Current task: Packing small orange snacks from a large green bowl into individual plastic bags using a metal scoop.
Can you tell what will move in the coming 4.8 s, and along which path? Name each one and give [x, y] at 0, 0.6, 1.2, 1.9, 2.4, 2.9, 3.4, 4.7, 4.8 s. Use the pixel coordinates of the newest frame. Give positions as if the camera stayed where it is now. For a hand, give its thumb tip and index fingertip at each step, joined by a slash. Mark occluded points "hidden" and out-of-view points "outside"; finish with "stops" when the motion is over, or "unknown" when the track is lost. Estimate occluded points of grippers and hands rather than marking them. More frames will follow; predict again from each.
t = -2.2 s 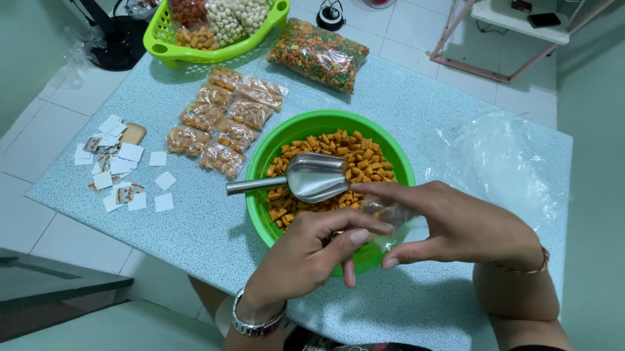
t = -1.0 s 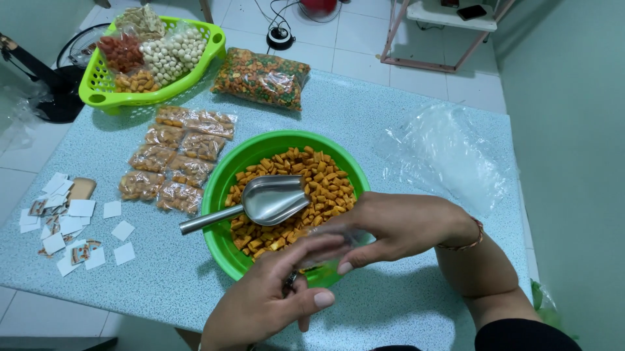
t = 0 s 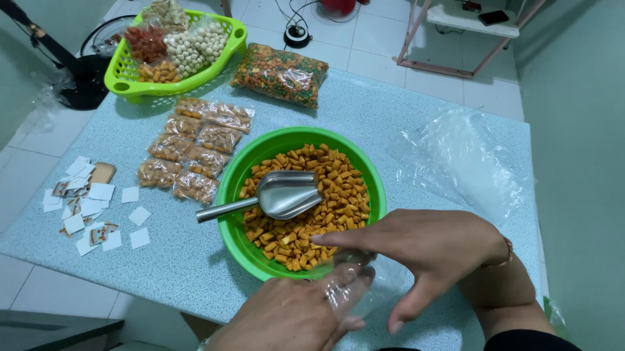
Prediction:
metal scoop: [276, 198] [276, 198] [276, 198] [276, 198] [244, 208] [256, 206] [265, 204] [241, 229] [246, 231]
small clear plastic bag: [350, 281] [334, 258] [337, 261] [368, 175] [363, 164] [358, 173] [360, 174] [330, 194] [331, 194]
left hand: [360, 324]/[371, 274] [341, 311]/[377, 260] [332, 314]/[342, 266] [246, 230]/[238, 191] [203, 216]/[211, 215] [237, 214]/[243, 232] [232, 219]/[243, 218] [212, 261]/[219, 217] [217, 262]/[224, 217]
right hand: [391, 328]/[317, 237] [368, 257]/[324, 204] [392, 319]/[328, 218] [378, 195]/[357, 132] [369, 182]/[340, 140] [365, 191]/[335, 142] [367, 194]/[335, 144] [334, 227]/[299, 165] [334, 228]/[298, 166]

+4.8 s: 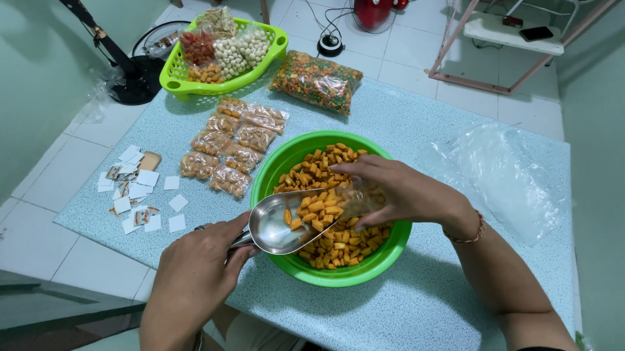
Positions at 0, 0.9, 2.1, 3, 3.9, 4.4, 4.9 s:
metal scoop: [277, 224] [296, 227] [290, 212] [295, 206] stops
small clear plastic bag: [359, 197] [354, 211] [343, 202] [365, 191] [327, 205] [328, 212] [350, 186]
left hand: [249, 250]/[258, 210] [267, 244]/[277, 208] [258, 232]/[264, 200] [281, 228]/[278, 193] [306, 175]/[314, 179] [304, 180]/[284, 154] [325, 226]/[320, 210]
right hand: [360, 230]/[331, 167] [355, 244]/[324, 179] [353, 212]/[325, 171] [372, 195]/[359, 152] [339, 248]/[313, 187] [331, 252]/[306, 222] [335, 237]/[317, 191]

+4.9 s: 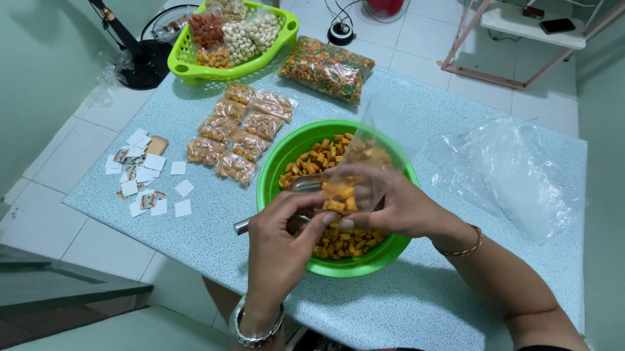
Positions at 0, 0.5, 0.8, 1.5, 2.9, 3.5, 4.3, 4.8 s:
metal scoop: [305, 187] [305, 187] [305, 187] [305, 187] [305, 187] [305, 187] [296, 195] [233, 219]
small clear plastic bag: [359, 175] [329, 175] [324, 206] [330, 229] [344, 198] [346, 193] [369, 156] [350, 164]
left hand: [332, 216]/[327, 199] [350, 222]/[334, 210] [293, 234]/[251, 189] [307, 246]/[316, 222] [319, 230]/[341, 217] [291, 246]/[317, 223] [277, 214]/[269, 201] [203, 248]/[196, 225]
right hand: [342, 228]/[324, 180] [346, 218]/[330, 176] [364, 237]/[336, 205] [363, 241]/[329, 209] [377, 186]/[347, 164] [388, 173]/[363, 157] [406, 141]/[390, 112] [388, 143]/[373, 123]

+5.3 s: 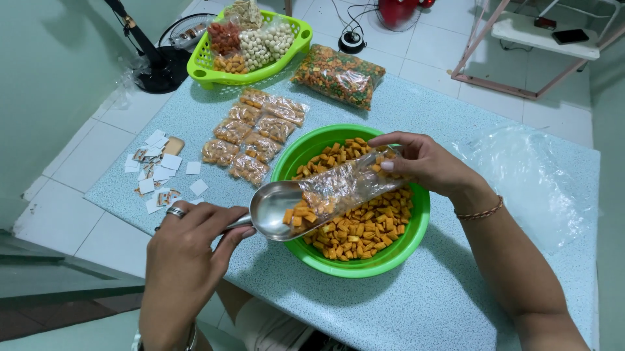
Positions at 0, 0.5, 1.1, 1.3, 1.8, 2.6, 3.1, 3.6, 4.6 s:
metal scoop: [275, 212] [303, 188] [305, 171] [287, 183] [300, 201] [340, 206] stops
small clear plastic bag: [349, 184] [366, 174] [365, 156] [365, 153] [402, 125] [348, 185] [342, 177] [337, 162] [361, 173]
left hand: [250, 231]/[245, 212] [273, 208]/[265, 190] [266, 190]/[262, 171] [258, 209]/[248, 188] [278, 231]/[267, 211] [348, 221]/[341, 192] [328, 186]/[341, 178] [359, 201]/[335, 165] [355, 204]/[340, 163]
right hand: [382, 165]/[367, 149] [387, 161]/[370, 141] [388, 160]/[369, 124] [392, 153]/[378, 115] [426, 134]/[419, 99] [373, 188]/[370, 140] [373, 194]/[370, 134] [373, 191]/[380, 123] [348, 221]/[338, 172]

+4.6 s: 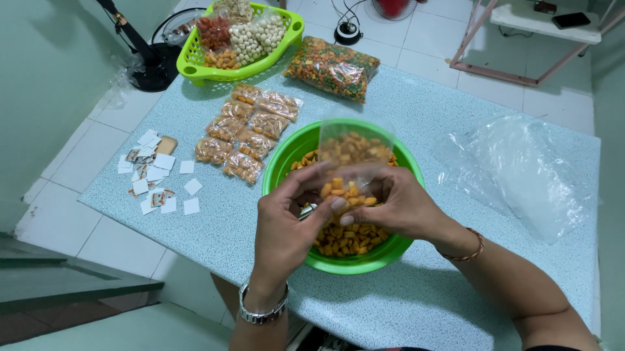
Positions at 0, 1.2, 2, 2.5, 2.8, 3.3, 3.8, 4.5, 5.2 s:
small clear plastic bag: [352, 171] [331, 165] [336, 175] [333, 170] [337, 179] [329, 196] [328, 210] [334, 217] [335, 212]
left hand: [346, 203]/[330, 161] [336, 203]/[327, 167] [336, 198]/[334, 186] [340, 202]/[324, 175] [331, 194]/[326, 184] [290, 179]/[263, 141] [314, 175]/[304, 171] [315, 203]/[330, 194] [295, 201]/[322, 164]
right hand: [340, 220]/[330, 170] [347, 206]/[333, 184] [351, 190]/[339, 177] [344, 204]/[335, 173] [343, 227]/[335, 184] [344, 210]/[321, 206] [341, 221]/[320, 216] [343, 220]/[324, 213] [361, 237]/[335, 223]

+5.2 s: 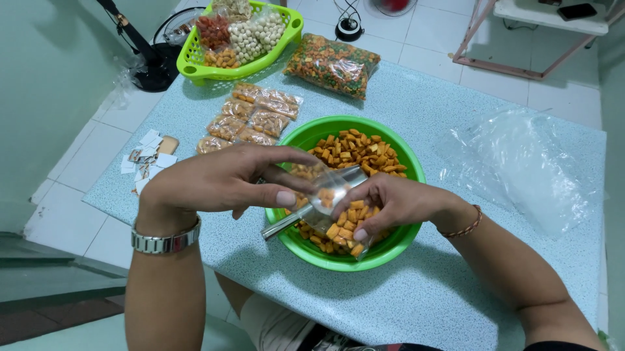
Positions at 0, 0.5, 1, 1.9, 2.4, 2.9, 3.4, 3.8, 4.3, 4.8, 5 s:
metal scoop: [322, 198] [322, 198] [340, 190] [281, 159] [307, 134] [251, 138] [321, 191] [331, 196] [322, 207] [317, 199] [317, 199]
small clear plastic bag: [334, 210] [369, 168] [384, 175] [380, 197] [370, 191] [362, 174] [380, 113] [357, 140] [354, 191] [357, 209] [368, 223]
left hand: [292, 199]/[320, 162] [291, 206]/[277, 177] [338, 216]/[328, 175] [246, 173]/[306, 126] [234, 155]/[331, 107] [241, 190]/[240, 89] [323, 223]/[308, 166] [333, 226]/[322, 173] [328, 235]/[314, 185] [358, 256]/[342, 208] [372, 279]/[347, 211]
right hand: [360, 235]/[335, 220] [399, 206]/[367, 181] [430, 201]/[390, 180] [424, 217]/[378, 206] [406, 213]/[362, 191] [389, 194]/[359, 181] [377, 155]/[363, 130] [371, 151]/[355, 153] [370, 182]/[352, 203] [376, 200]/[362, 208] [379, 201]/[356, 208]

